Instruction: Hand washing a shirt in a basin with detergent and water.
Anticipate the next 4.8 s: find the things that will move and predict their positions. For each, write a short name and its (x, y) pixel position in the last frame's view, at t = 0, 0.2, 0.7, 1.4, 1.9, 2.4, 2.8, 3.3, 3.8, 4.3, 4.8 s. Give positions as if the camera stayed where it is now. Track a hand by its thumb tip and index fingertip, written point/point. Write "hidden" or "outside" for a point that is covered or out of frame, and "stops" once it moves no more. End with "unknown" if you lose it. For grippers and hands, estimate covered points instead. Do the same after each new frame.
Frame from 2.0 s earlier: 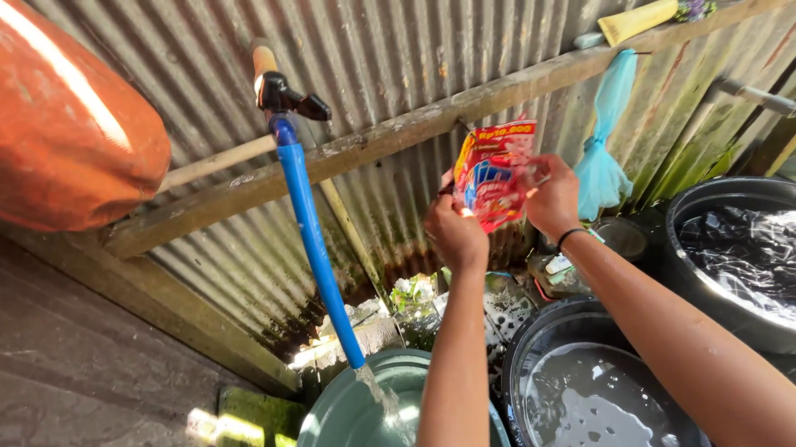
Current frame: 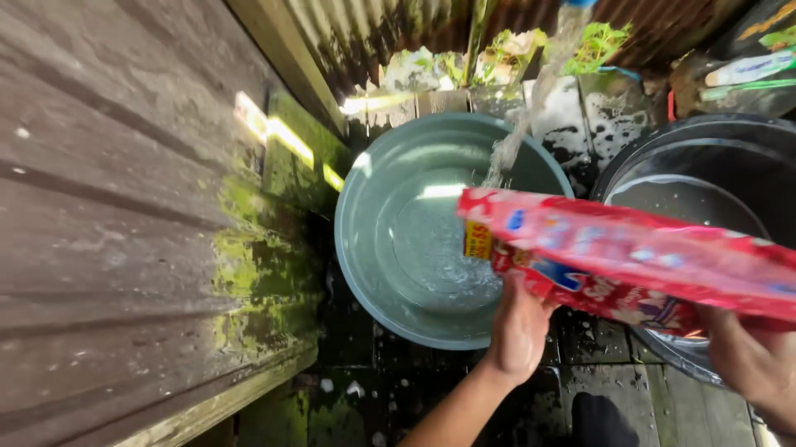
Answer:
red detergent bag: (628, 261) (589, 271) (564, 291) (558, 300) (548, 304) (546, 306) (546, 309) (547, 310) (555, 309) (555, 306) (550, 304)
left hand: (524, 281)/(542, 262) (487, 275)/(521, 245) (482, 271)/(514, 245) (488, 273)/(515, 254) (481, 274)/(510, 262) (478, 273)/(513, 259) (480, 275)/(510, 259) (477, 274)/(509, 259) (477, 274)/(512, 259) stops
right hand: (711, 293)/(702, 276) (716, 309)/(700, 294) unknown

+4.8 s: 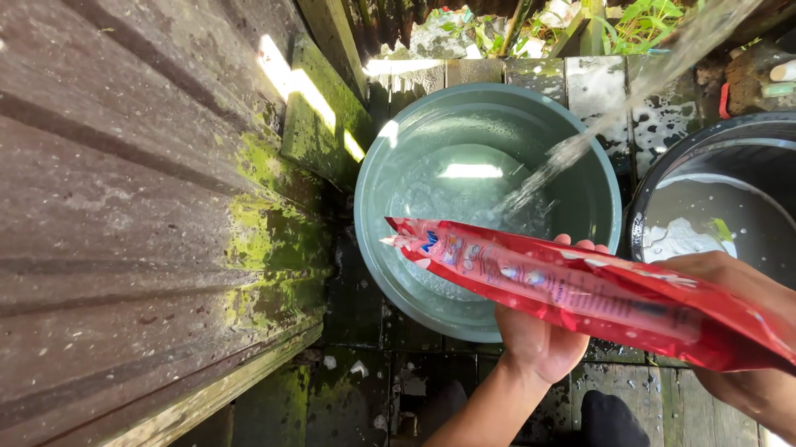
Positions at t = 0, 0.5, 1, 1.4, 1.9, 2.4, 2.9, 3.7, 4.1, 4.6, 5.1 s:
red detergent bag: (595, 293) (594, 289) (614, 264) (699, 231) outside hidden hidden hidden hidden hidden hidden
left hand: (516, 253)/(559, 244) (513, 250)/(565, 239) (525, 253)/(568, 238) (511, 247)/(551, 220) (784, 230)/(759, 184) outside outside outside outside outside outside
right hand: (642, 327)/(647, 284) (658, 346)/(649, 289) (637, 322)/(646, 280) (662, 301)/(663, 272) (716, 276)/(680, 243) outside/(742, 73) outside outside outside outside (705, 69)/(667, 78)

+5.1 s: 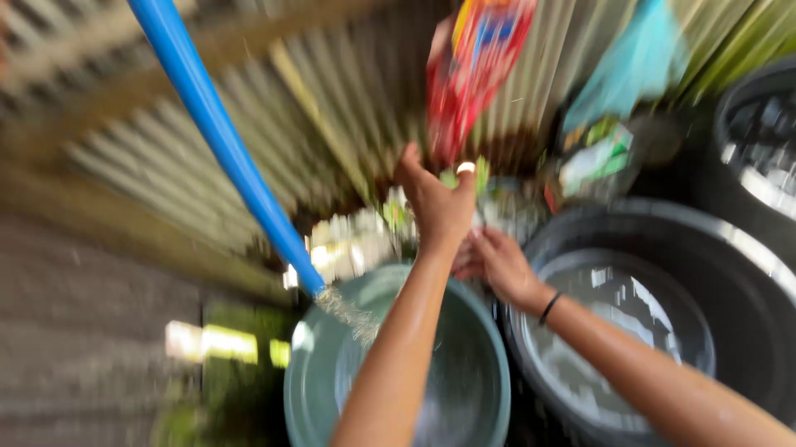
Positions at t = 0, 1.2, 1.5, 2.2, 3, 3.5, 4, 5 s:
black plastic basin: (653, 325) (653, 325) (653, 325) (653, 325) (653, 325) (653, 325) (672, 334) (680, 295)
left hand: (469, 170)/(415, 147) (396, 333)/(412, 323) (395, 331)/(414, 316) (404, 338)/(425, 329) (412, 352)/(431, 349) outside/(512, 431) outside (645, 402)/(614, 417)
right hand: (478, 231)/(464, 240) (404, 322)/(394, 336) (406, 317)/(403, 331) (413, 351)/(421, 348) (436, 363)/(437, 348) (610, 410)/(635, 408) (774, 435)/outside (671, 271)/(698, 276)

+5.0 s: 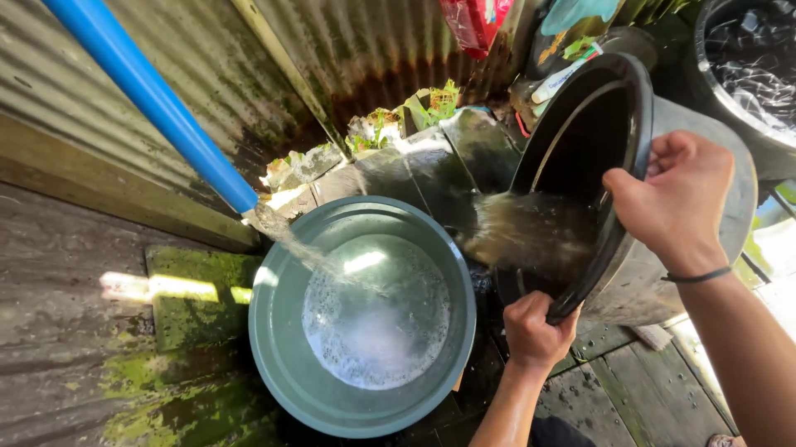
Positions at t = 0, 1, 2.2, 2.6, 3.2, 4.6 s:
black plastic basin: (622, 199) (604, 162) (599, 221) (588, 221) stops
left hand: (581, 299)/(553, 315) (555, 278)/(536, 302) (550, 353)/(542, 326) (355, 252)/(381, 265) (305, 371)/(273, 368) (310, 376)/(259, 358)
right hand: (618, 171)/(643, 174) (534, 149)/(556, 146) (699, 310)/(702, 314) (605, 271)/(604, 240) (406, 354)/(392, 308) (382, 317)/(394, 302)

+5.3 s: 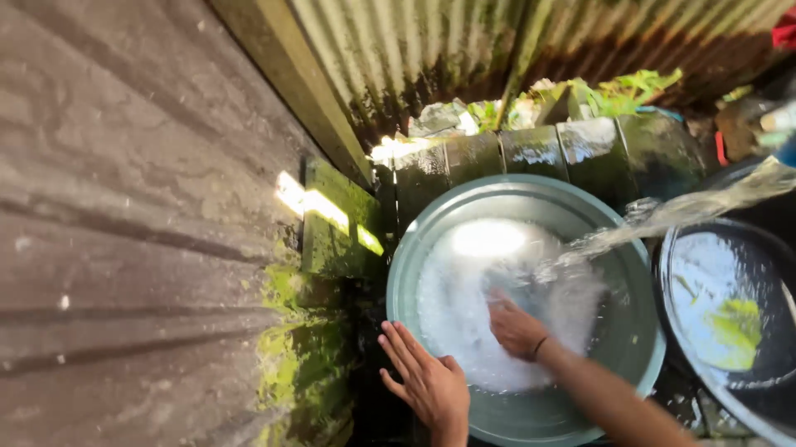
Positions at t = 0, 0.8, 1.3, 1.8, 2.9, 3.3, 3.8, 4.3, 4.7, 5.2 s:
right hand: (499, 332)/(494, 316) (498, 340)/(497, 328) (494, 331)/(500, 323) (501, 330)/(503, 321) (501, 337)/(493, 331) (501, 312)/(512, 331) (508, 333)/(501, 327) (509, 326)/(505, 318) (509, 342)/(503, 332) (511, 338)/(511, 334)

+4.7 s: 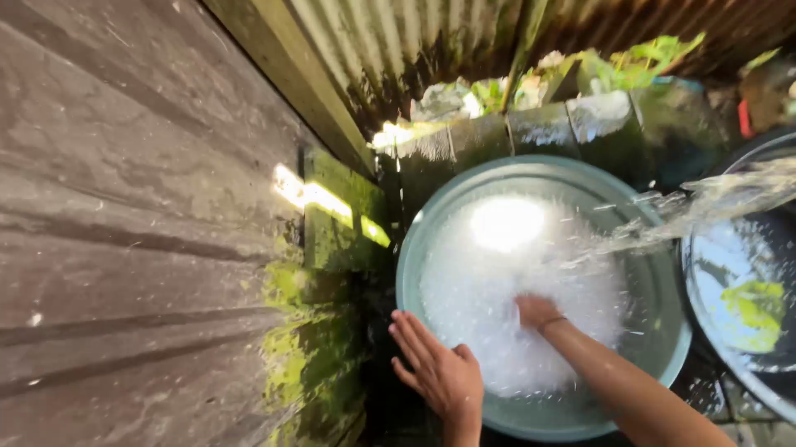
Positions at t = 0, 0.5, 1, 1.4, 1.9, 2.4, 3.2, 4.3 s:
right hand: (520, 317)/(512, 307) (521, 313)/(521, 309) (515, 314)/(527, 312) (522, 325)/(522, 326) (530, 320)/(527, 308) (517, 302)/(510, 290) (523, 300)/(522, 294) (481, 235)/(492, 240)

